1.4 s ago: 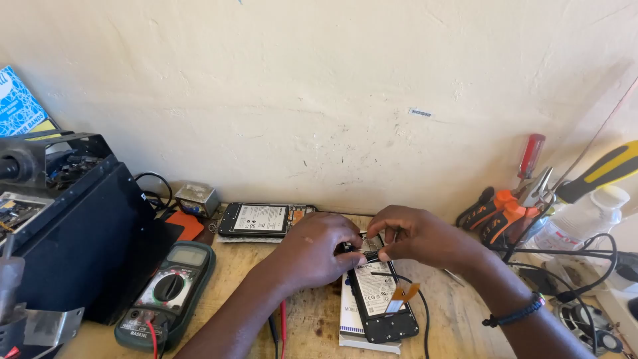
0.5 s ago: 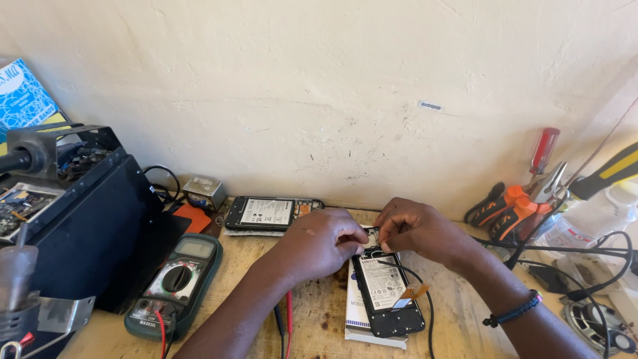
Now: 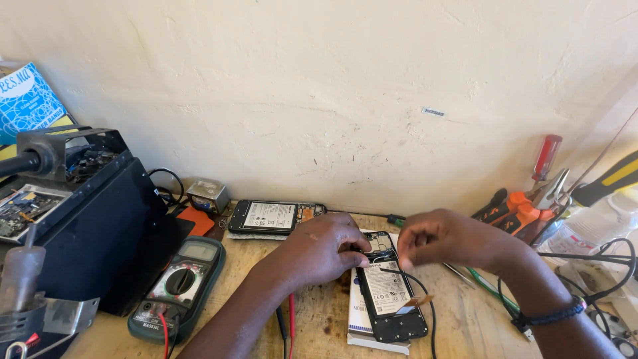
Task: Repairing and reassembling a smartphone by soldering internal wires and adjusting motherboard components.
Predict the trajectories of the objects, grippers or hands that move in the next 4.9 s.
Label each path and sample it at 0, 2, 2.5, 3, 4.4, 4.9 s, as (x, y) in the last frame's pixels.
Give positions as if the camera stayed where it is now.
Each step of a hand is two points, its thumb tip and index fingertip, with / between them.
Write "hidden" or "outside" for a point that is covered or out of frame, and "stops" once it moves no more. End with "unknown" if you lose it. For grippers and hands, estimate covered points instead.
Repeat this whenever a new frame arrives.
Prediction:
black-handled soldering iron: (26, 162) (26, 162) (27, 157) (51, 91) (459, 231) (453, 244)
right hand: (400, 266)/(401, 262) (96, 181)/(94, 162) outside outside (453, 226)/(472, 223) (443, 234)/(461, 238)

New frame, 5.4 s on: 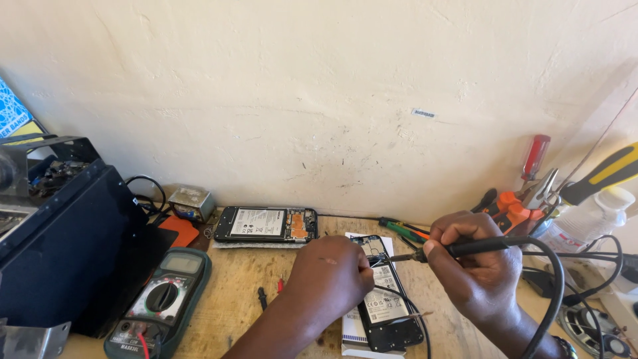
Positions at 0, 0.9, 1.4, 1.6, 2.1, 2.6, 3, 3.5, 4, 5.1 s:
black-handled soldering iron: (441, 251) (436, 256) (436, 258) (434, 258) (433, 259) (433, 260) (434, 260) (442, 262) (435, 263) (412, 268)
left hand: (364, 270)/(360, 290) (371, 268)/(353, 290) (365, 269)/(354, 286) (364, 269)/(350, 287) (364, 269)/(351, 288) (365, 269)/(354, 288) (363, 269)/(353, 284) (368, 270)/(357, 283) (369, 284)/(342, 299) (361, 278)/(341, 304)
right hand: (431, 240)/(448, 248) (422, 242)/(435, 253) (422, 244)/(433, 257) (421, 243)/(432, 258) (415, 243)/(427, 258) (415, 243)/(425, 258) (416, 243)/(425, 259) (425, 242)/(441, 253) (425, 245)/(440, 252) (396, 257)/(412, 261)

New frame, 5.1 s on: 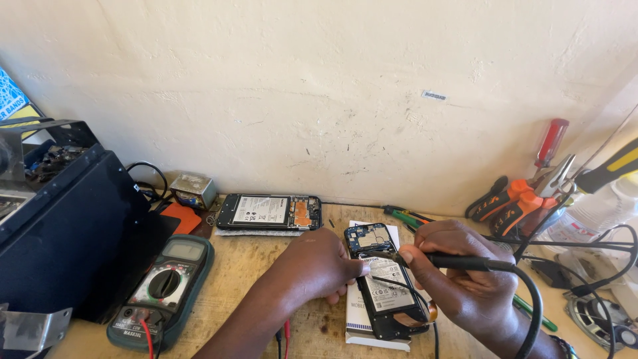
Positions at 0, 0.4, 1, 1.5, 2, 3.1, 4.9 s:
black-handled soldering iron: (423, 259) (420, 260) (423, 263) (450, 240) (466, 225) (490, 119) outside
black USB cable with stripped end: (436, 329) (435, 330) (435, 331) (434, 323) (444, 320) (459, 301) hidden
left hand: (368, 268)/(348, 294) (367, 268)/(348, 294) (366, 269)/(349, 292) (373, 271)/(363, 271) (398, 273)/(404, 264) (417, 251)/(423, 250) unknown
right hand: (406, 248)/(423, 252) (400, 258)/(418, 254) (405, 256)/(423, 255) (438, 227)/(451, 234) (454, 211)/(467, 224) (447, 101)/(471, 107) outside

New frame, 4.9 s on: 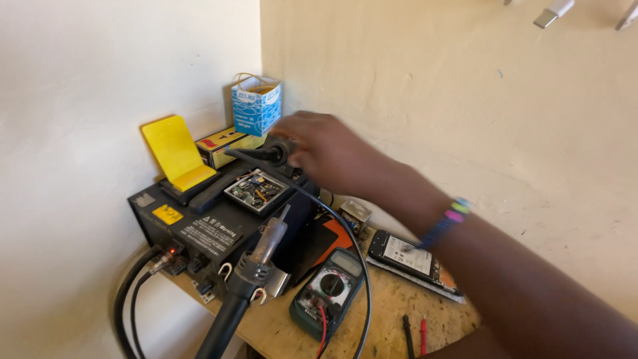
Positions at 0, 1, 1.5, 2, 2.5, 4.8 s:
black USB cable with stripped end: hidden outside (624, 254) outside (595, 271) hidden
right hand: (300, 157)/(281, 138) outside outside outside (624, 290)/(608, 298) (338, 155)/(326, 148)

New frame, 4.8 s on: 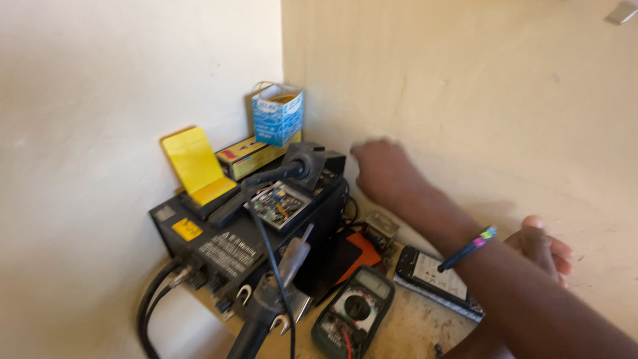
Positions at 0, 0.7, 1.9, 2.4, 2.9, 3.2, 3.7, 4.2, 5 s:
black-handled soldering iron: (289, 171) (415, 59) outside outside outside outside outside outside outside
left hand: (515, 301)/(552, 341) (499, 212)/(525, 242) (577, 352)/(549, 341) outside/(575, 334) outside/(613, 325) outside/(623, 313) outside/(609, 298) outside/(585, 299) (597, 349)/(539, 268)
right hand: (360, 165)/(348, 157) (417, 78)/(405, 74) outside outside outside outside outside outside outside

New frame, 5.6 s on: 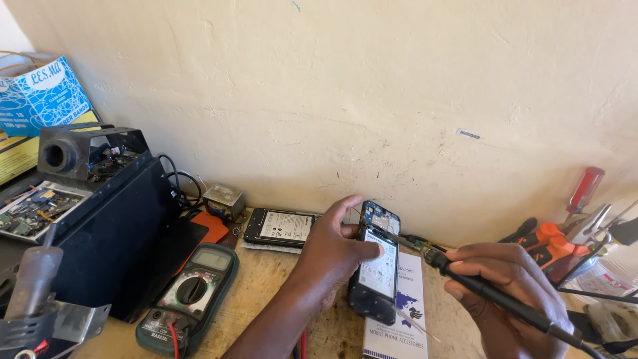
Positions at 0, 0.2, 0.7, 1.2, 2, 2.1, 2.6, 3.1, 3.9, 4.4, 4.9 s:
opened black smartphone with orange flex cable: (377, 263) (377, 259) (376, 260) (377, 262) (375, 263) (375, 263) (367, 260) stops
black-handled soldering iron: (453, 269) (452, 263) (455, 265) (441, 276) (428, 274) (428, 275) (423, 277) (416, 284) stops
left hand: (380, 254)/(356, 196) (380, 246)/(364, 218) (380, 246)/(371, 219) (379, 248)/(371, 220) (376, 248)/(379, 228) (375, 249)/(380, 228) (366, 246)/(355, 213) (363, 251)/(354, 214) stops
right hand: (450, 278)/(450, 267) (445, 275)/(453, 265) (450, 269)/(460, 264) (430, 282)/(438, 287) (433, 302)/(424, 295) (436, 303)/(425, 294) (441, 308)/(419, 307) (433, 319)/(419, 317) stops

